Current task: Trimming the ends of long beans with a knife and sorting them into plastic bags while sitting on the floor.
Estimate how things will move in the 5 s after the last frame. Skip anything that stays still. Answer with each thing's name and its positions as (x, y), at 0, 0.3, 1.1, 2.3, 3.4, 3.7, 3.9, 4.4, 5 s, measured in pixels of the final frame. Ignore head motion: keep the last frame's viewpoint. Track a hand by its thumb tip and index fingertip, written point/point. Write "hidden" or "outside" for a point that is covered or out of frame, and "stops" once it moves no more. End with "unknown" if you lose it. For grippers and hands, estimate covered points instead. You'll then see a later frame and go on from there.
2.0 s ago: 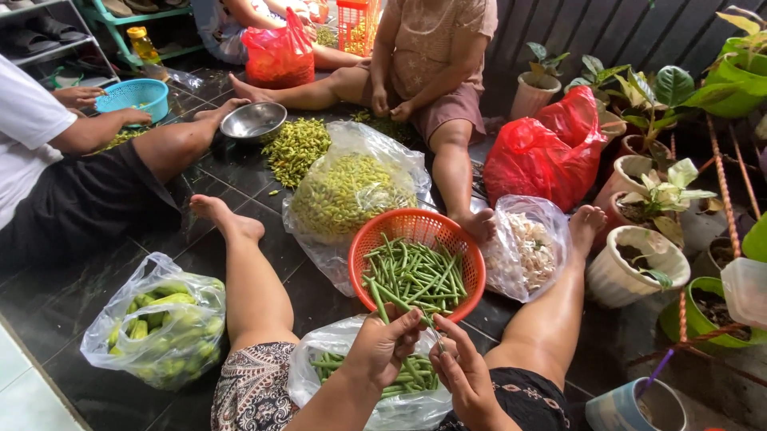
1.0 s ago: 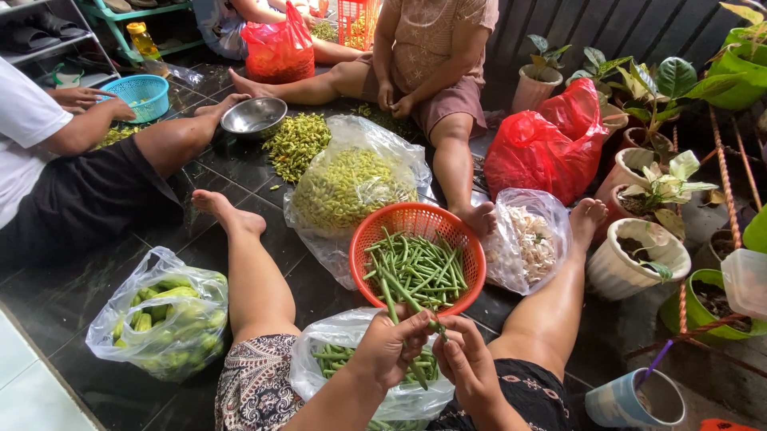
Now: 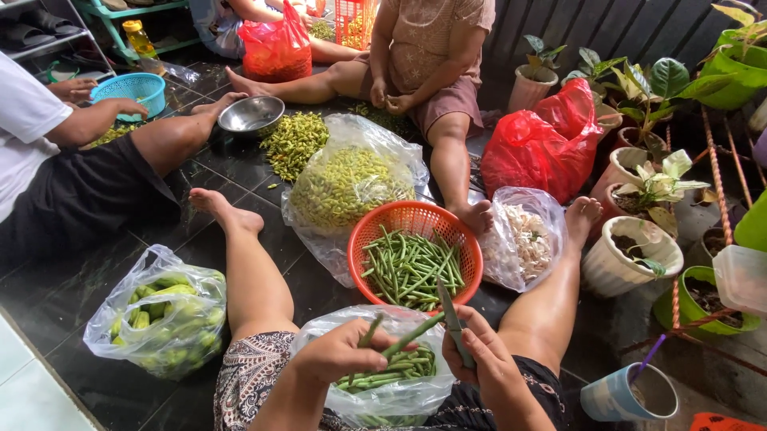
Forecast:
small knife: (452, 320) (450, 320) (436, 336) (452, 315) (446, 314) (438, 327) stops
single green bean: (412, 335) (393, 297) (388, 300) (394, 290) hidden hidden hidden hidden hidden
single green bean: (364, 342) (346, 320) (365, 319) (369, 300) (402, 283) (389, 284) (390, 285) (389, 288) (387, 293)
left hand: (387, 361)/(414, 349) (323, 312)/(377, 284) (393, 306)/(397, 302) (395, 297)/(408, 284) (415, 300)/(422, 284) (409, 293)/(412, 286) (407, 292)/(409, 286) (410, 296)/(410, 290) (411, 302)/(410, 294)
right hand: (463, 332)/(444, 314) (459, 333)/(447, 311) (439, 351)/(431, 319) (463, 330)/(449, 317) (428, 322)/(438, 298) (444, 329)/(438, 298) (438, 334)/(433, 303) stops

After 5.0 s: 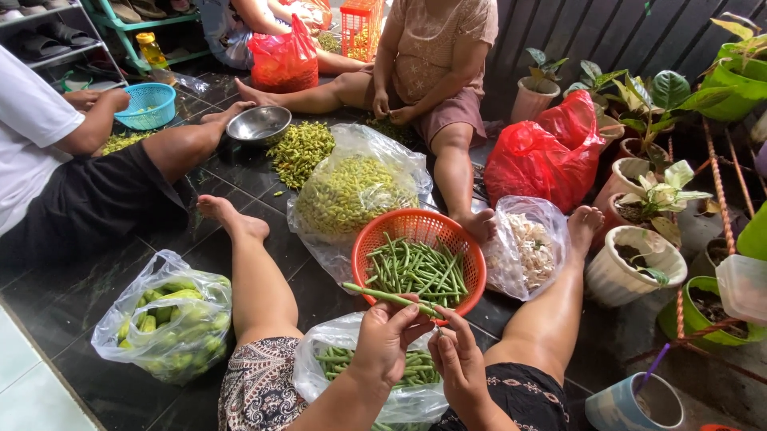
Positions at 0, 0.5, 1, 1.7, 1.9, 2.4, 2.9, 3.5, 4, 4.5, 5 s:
small knife: (437, 332) (442, 329) (437, 339) (458, 325) (460, 323) (437, 340) (433, 346) (435, 341) (437, 338) (447, 330) (457, 316)
single green bean: (392, 298) (393, 305) (419, 304) (417, 339) (398, 316) (389, 300) (394, 309) (398, 312) (400, 313) (411, 321) hidden
left hand: (416, 307)/(414, 299) (423, 313)/(419, 306) (424, 318)/(434, 302) (382, 358)/(418, 352) (369, 321)/(397, 304) (382, 299)/(387, 291) (396, 310)/(402, 304) (400, 313)/(405, 307) (401, 315)/(407, 309) (410, 324)/(427, 309) (425, 251)/(433, 257)
right hand: (443, 338)/(436, 311) (449, 335)/(439, 318) (449, 344)/(434, 333) (470, 337)/(453, 312) (471, 336)/(455, 310) (446, 353)/(443, 309) (438, 351)/(432, 315) (443, 350)/(431, 321) (445, 348)/(434, 318) (458, 349)/(445, 331) (471, 324)/(442, 323)

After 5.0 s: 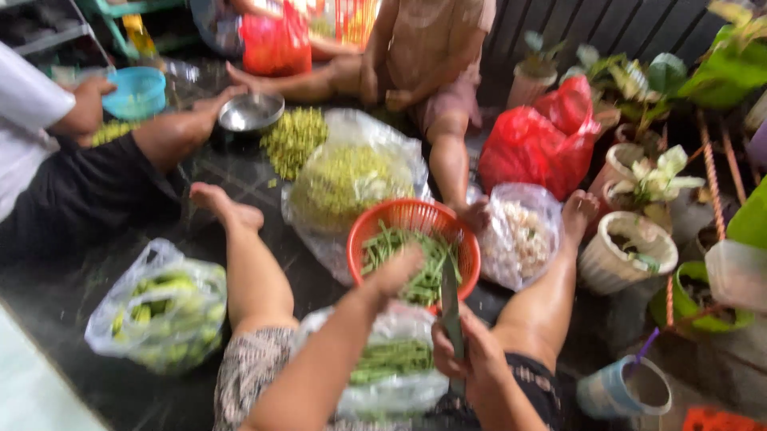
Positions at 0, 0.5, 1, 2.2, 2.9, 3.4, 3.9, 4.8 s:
small knife: (451, 305) (444, 303) (408, 344) hidden (430, 327) (436, 327) (438, 328) (474, 327)
bunch of green beans: hidden hidden hidden hidden hidden (375, 351) (374, 350) (365, 312)
left hand: (418, 241)/(427, 246) (421, 312)/(428, 301) (365, 352)/(375, 351) (369, 326)/(370, 335) (357, 387)/(361, 344) (347, 361)/(353, 357) (343, 361)/(351, 364) (352, 340)/(338, 337)
right hand: (464, 313)/(436, 312) (456, 308)/(437, 336) (415, 344)/(409, 350) (415, 322)/(424, 300) (424, 344)/(419, 333) (428, 341)/(423, 329) (433, 344)/(429, 327) (460, 338)/(473, 314)

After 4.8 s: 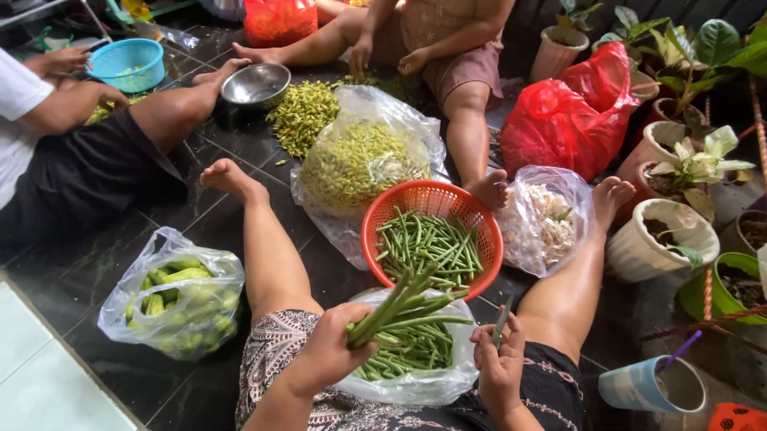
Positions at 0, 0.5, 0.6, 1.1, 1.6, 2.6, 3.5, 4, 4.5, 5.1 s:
small knife: (501, 323) (488, 313) (482, 317) (446, 331) (442, 352) (467, 341) (458, 327) (437, 351) stops
bunch of green beans: (389, 312) (374, 309) (390, 319) (416, 321) (379, 312) (353, 308) (378, 308) (387, 314) (388, 317) (385, 320)
left hand: (377, 342)/(362, 339) (400, 349)/(396, 337) (416, 355)/(408, 352) (435, 361)/(423, 356) (415, 334)/(408, 329) (389, 329)/(383, 319) (408, 313)/(404, 311) (407, 314)/(407, 316) stops
right hand: (486, 335)/(500, 310) (472, 333)/(487, 298) (460, 339)/(493, 285) (431, 331)/(491, 283) (425, 353)/(450, 304) (448, 357)/(460, 317) (444, 339)/(459, 297) (439, 365)/(437, 330) stops

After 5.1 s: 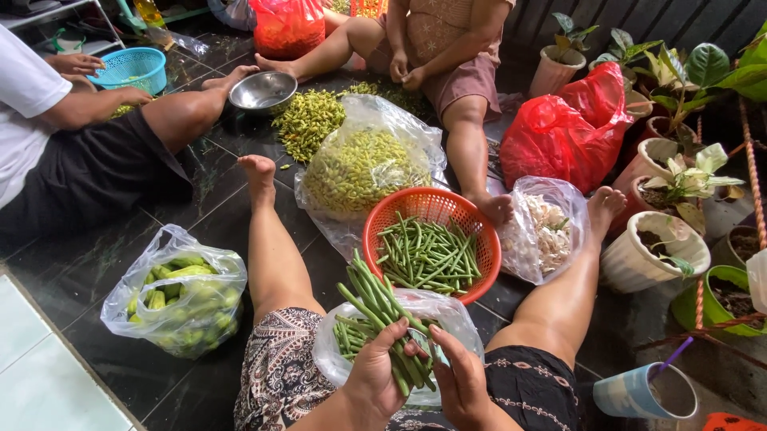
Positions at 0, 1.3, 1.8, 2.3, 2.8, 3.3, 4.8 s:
small knife: (436, 350) (433, 346) (448, 333) (451, 328) (443, 322) (418, 333) (412, 342)
bunch of green beans: (386, 321) (373, 320) (379, 321) (373, 333) (361, 318) (370, 316) (368, 321)
left hand: (406, 320)/(407, 319) (405, 325)/(407, 323) (406, 341)/(409, 334) (389, 369)/(393, 360) (386, 316)/(387, 316) (398, 320)/(397, 317) (395, 321)/(395, 323)
right hand: (440, 363)/(436, 333) (440, 357)/(431, 332) (459, 344)/(445, 328) (461, 333)/(441, 315) (458, 321)/(438, 352) (428, 345)/(412, 325) (423, 358)/(416, 328)

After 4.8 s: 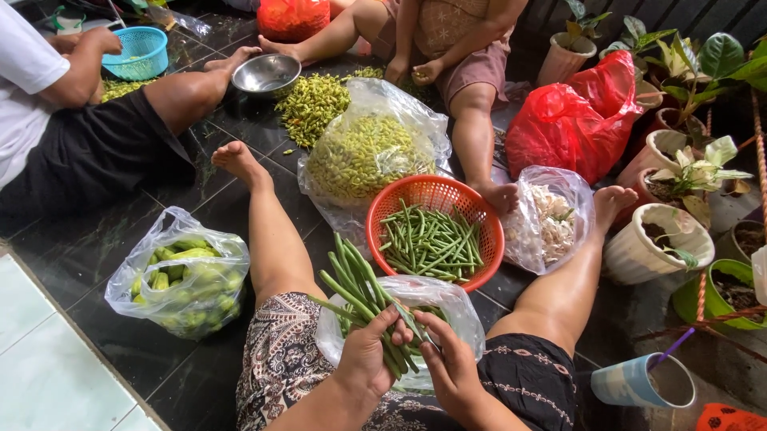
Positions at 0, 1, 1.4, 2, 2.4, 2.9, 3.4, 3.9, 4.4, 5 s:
small knife: (416, 329) (419, 335) (415, 328) (415, 315) (418, 324) (452, 315) (455, 316) (435, 312) (440, 302) (442, 300)
bunch of green beans: (372, 308) (364, 305) (367, 310) (373, 312) (385, 306) (401, 256) (395, 237) (385, 268) stops
left hand: (398, 308)/(398, 311) (395, 306)/(391, 307) (399, 310)/(395, 311) (406, 313)/(399, 316) (408, 314)/(409, 317) (424, 271)/(418, 275) (413, 239)/(415, 237) (407, 261)/(407, 258) (413, 270)/(412, 267) (419, 275)/(414, 270)
right hand: (426, 346)/(420, 316) (425, 341)/(413, 306) (426, 342)/(415, 311) (429, 338)/(417, 318) (432, 336)/(418, 325) (461, 325)/(452, 317) (464, 328)/(454, 310) (441, 327)/(433, 291) (449, 321)/(440, 288) (454, 320)/(443, 297)

